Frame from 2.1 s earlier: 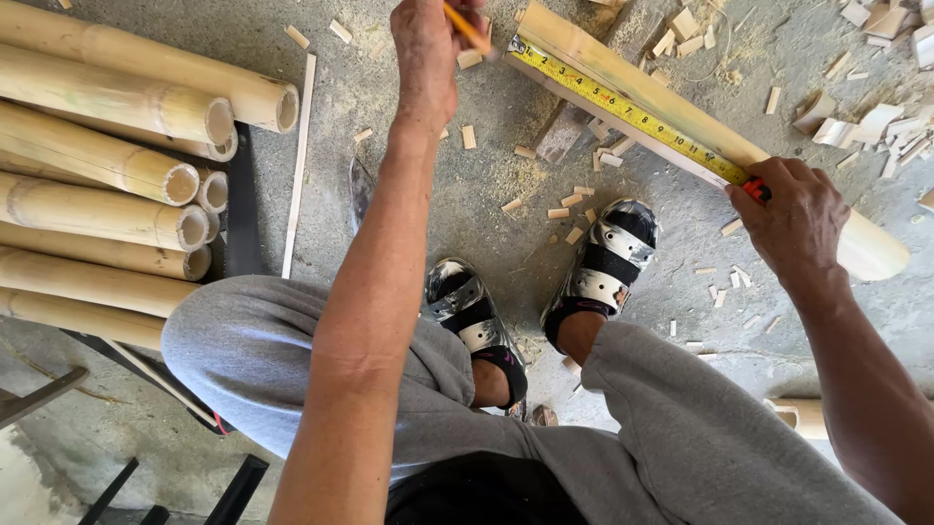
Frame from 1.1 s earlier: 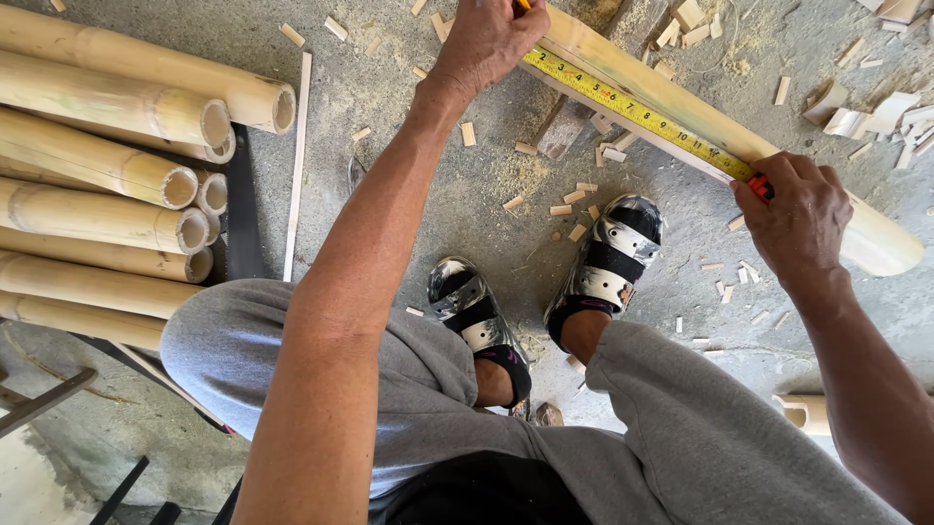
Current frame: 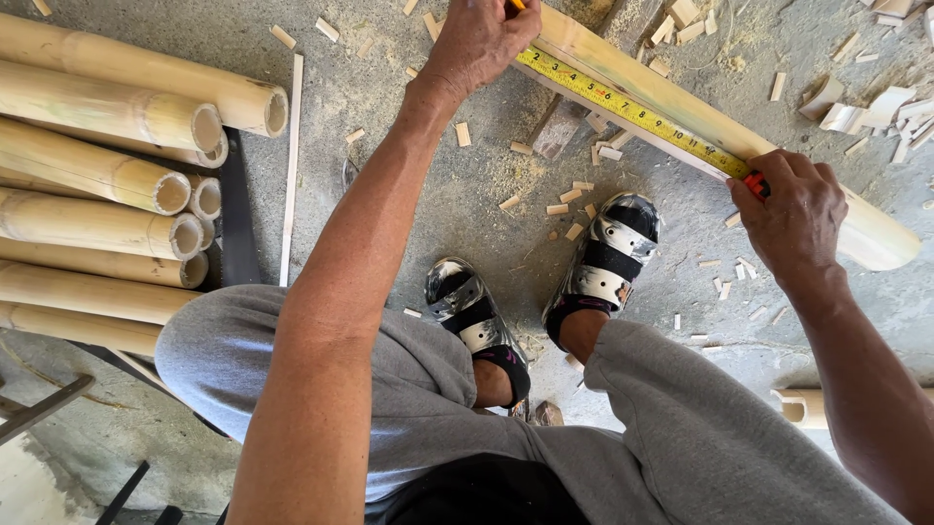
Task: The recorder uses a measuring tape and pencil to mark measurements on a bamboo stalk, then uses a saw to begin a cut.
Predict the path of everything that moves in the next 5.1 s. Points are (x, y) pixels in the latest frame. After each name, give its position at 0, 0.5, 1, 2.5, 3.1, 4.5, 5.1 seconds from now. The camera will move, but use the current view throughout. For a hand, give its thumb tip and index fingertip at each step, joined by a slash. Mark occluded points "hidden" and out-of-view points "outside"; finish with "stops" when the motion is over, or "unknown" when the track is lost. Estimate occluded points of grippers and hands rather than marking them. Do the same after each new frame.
long bamboo stalk: (708, 128) (712, 123) (701, 142) (551, 16) (565, 24) (570, 36) (570, 36)
yellow pencil: (517, 4) outside (694, 154) (527, 38) (526, 37) (742, 120) (735, 134)
orange tape measure with yellow blade: (756, 184) (757, 177) (732, 186) (783, 222) (786, 214) (779, 216) (775, 218)
left hand: (533, 7)/(525, 5) outside/(533, 7) (676, 158)/(716, 127) (520, 44)/(566, 7) (521, 64)/(571, 3) (745, 150)/(732, 162) (740, 161)/(724, 167)
right hand: (734, 186)/(757, 178) (733, 178)/(757, 169) (704, 193)/(724, 174) (738, 212)/(755, 208) (747, 202)/(756, 198) (743, 205)/(744, 199) (739, 204)/(741, 196)

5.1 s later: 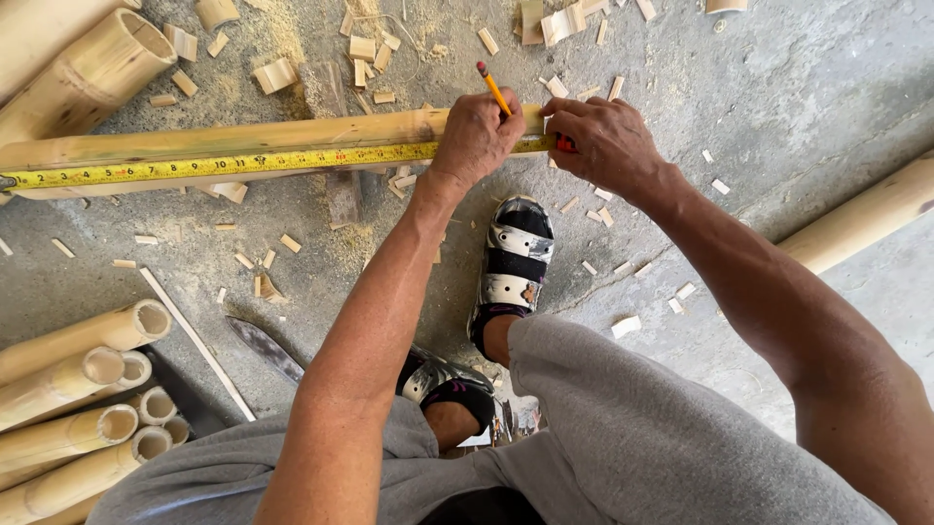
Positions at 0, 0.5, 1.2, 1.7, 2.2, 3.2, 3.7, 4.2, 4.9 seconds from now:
long bamboo stalk: (274, 146) (274, 146) (274, 146) (274, 146) (274, 146) (365, 118) (417, 172) (539, 172) (634, 189)
yellow pencil: (499, 96) (499, 96) (294, 212) (207, 159) (169, 230) (362, 261) (192, 269) (303, 179) (339, 187)
orange tape measure with yellow blade: (565, 144) (565, 139) (521, 156) (508, 186) (426, 260) (326, 344) (329, 324) stops
left hand: (521, 112)/(516, 124) (518, 113)/(515, 120) (334, 200)/(341, 195) (247, 154)/(249, 162) (200, 224)/(213, 224) (395, 279)/(372, 278) (215, 270)/(240, 276) (341, 194)/(334, 199) (342, 177)/(379, 190)
right hand: (553, 142)/(553, 134) (553, 142)/(553, 134) (540, 150)/(542, 141) (551, 169)/(552, 148) (496, 212)/(475, 182) (465, 145)/(434, 79) (549, 177)/(530, 128) (649, 158)/(637, 121) (555, 211)/(546, 152)

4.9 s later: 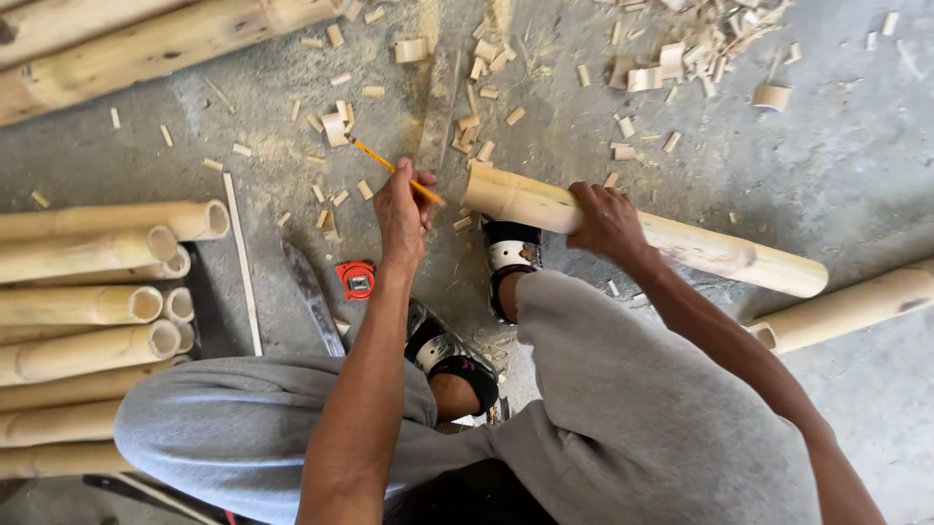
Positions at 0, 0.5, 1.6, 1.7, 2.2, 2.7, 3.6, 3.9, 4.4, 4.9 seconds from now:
yellow pencil: (397, 172) (423, 182) (434, 179) (434, 180) (435, 179) (433, 194) (439, 169) (440, 170) (440, 190) (435, 178)
left hand: (403, 164)/(429, 184) (463, 183)/(463, 182) (467, 184)/(467, 185) (468, 183)/(468, 184) (468, 188)/(469, 187) (467, 199)/(468, 200) (472, 171)/(471, 175) (473, 170)/(472, 176) (472, 196)/(472, 197) (468, 181)/(466, 185)

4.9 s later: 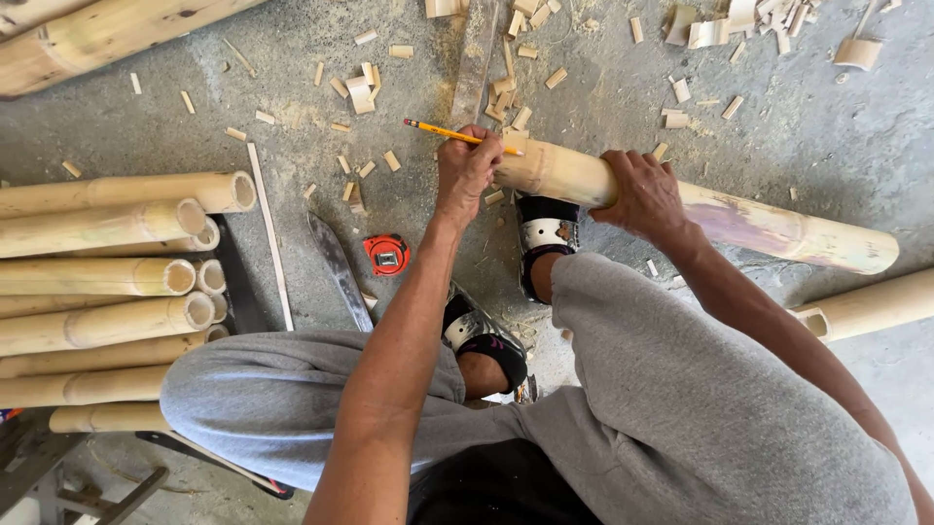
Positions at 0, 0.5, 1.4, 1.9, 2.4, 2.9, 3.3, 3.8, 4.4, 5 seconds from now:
yellow pencil: (464, 137) (464, 139) (458, 155) (455, 175) (456, 161) (446, 182) (451, 172) (451, 199) (450, 181) (432, 211)
left hand: (499, 141)/(497, 146) (500, 142)/(499, 152) (494, 159)/(493, 164) (489, 182)/(487, 184) (493, 161)/(491, 168) (481, 182)/(480, 188) (484, 171)/(483, 175) (481, 198)/(481, 203) (486, 179)/(484, 182) (462, 208)/(461, 208)
right hand: (591, 220)/(602, 160) (596, 216)/(600, 164) (581, 232)/(589, 176) (582, 223)/(596, 158) (581, 232)/(586, 177) (585, 222)/(590, 159) (578, 235)/(581, 179) (581, 230)/(580, 165) (581, 227)/(579, 175) (647, 230)/(640, 175)

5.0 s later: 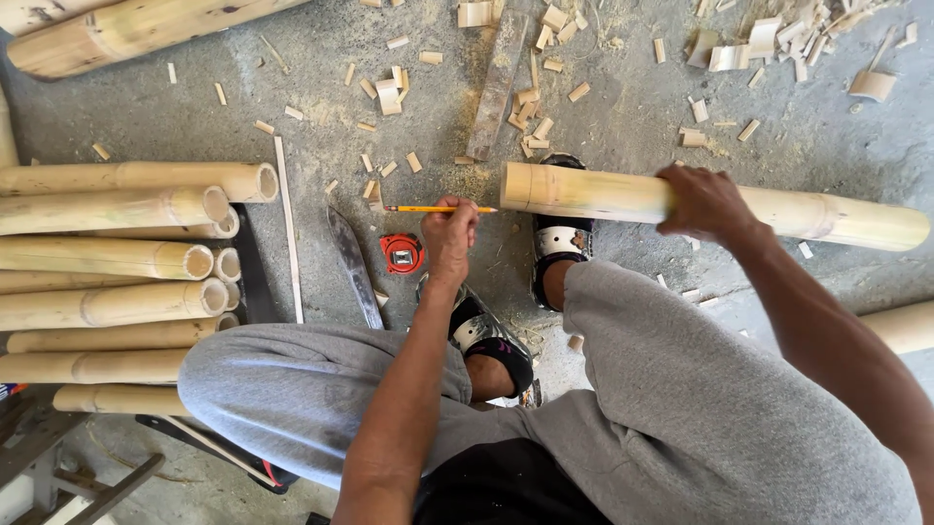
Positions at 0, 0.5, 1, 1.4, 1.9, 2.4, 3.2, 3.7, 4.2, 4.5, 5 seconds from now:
long bamboo stalk: (715, 207) (702, 213) (689, 219) (702, 225) (696, 225) (698, 227) (697, 229) (702, 221) stops
yellow pencil: (442, 209) (447, 182) (476, 178) (444, 166) (471, 154) (474, 158) (477, 161) (475, 161) (469, 173) (475, 162) (475, 162)
left hand: (472, 206)/(471, 206) (470, 167)/(474, 150) (495, 160)/(501, 148) (472, 152)/(477, 149) (507, 157)/(505, 156) (509, 161)/(507, 161) (509, 166)/(510, 163) (507, 169)/(509, 167) (501, 173)/(501, 169) (507, 166)/(506, 164) (510, 169)/(510, 167)

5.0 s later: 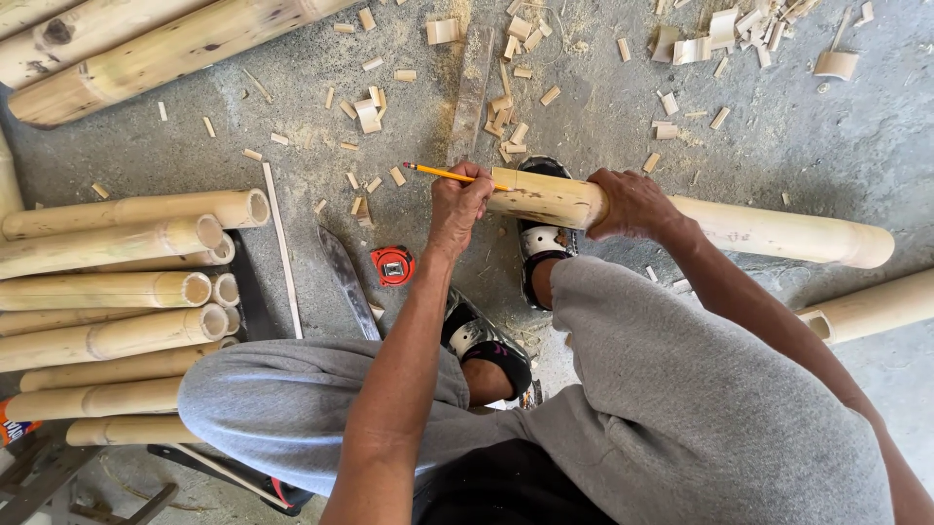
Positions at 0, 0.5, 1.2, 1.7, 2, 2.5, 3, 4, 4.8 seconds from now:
long bamboo stalk: (692, 222) (695, 209) (683, 227) (688, 216) (688, 223) (694, 214) (695, 211) (699, 200) (697, 203)
right hand: (592, 242)/(588, 190) (591, 231)/(600, 171) (593, 244)/(587, 200) (587, 230)/(597, 179) (586, 244)/(590, 194) (592, 234)/(591, 182) (590, 238)/(593, 181) (593, 230)/(587, 173) (593, 231)/(584, 178)

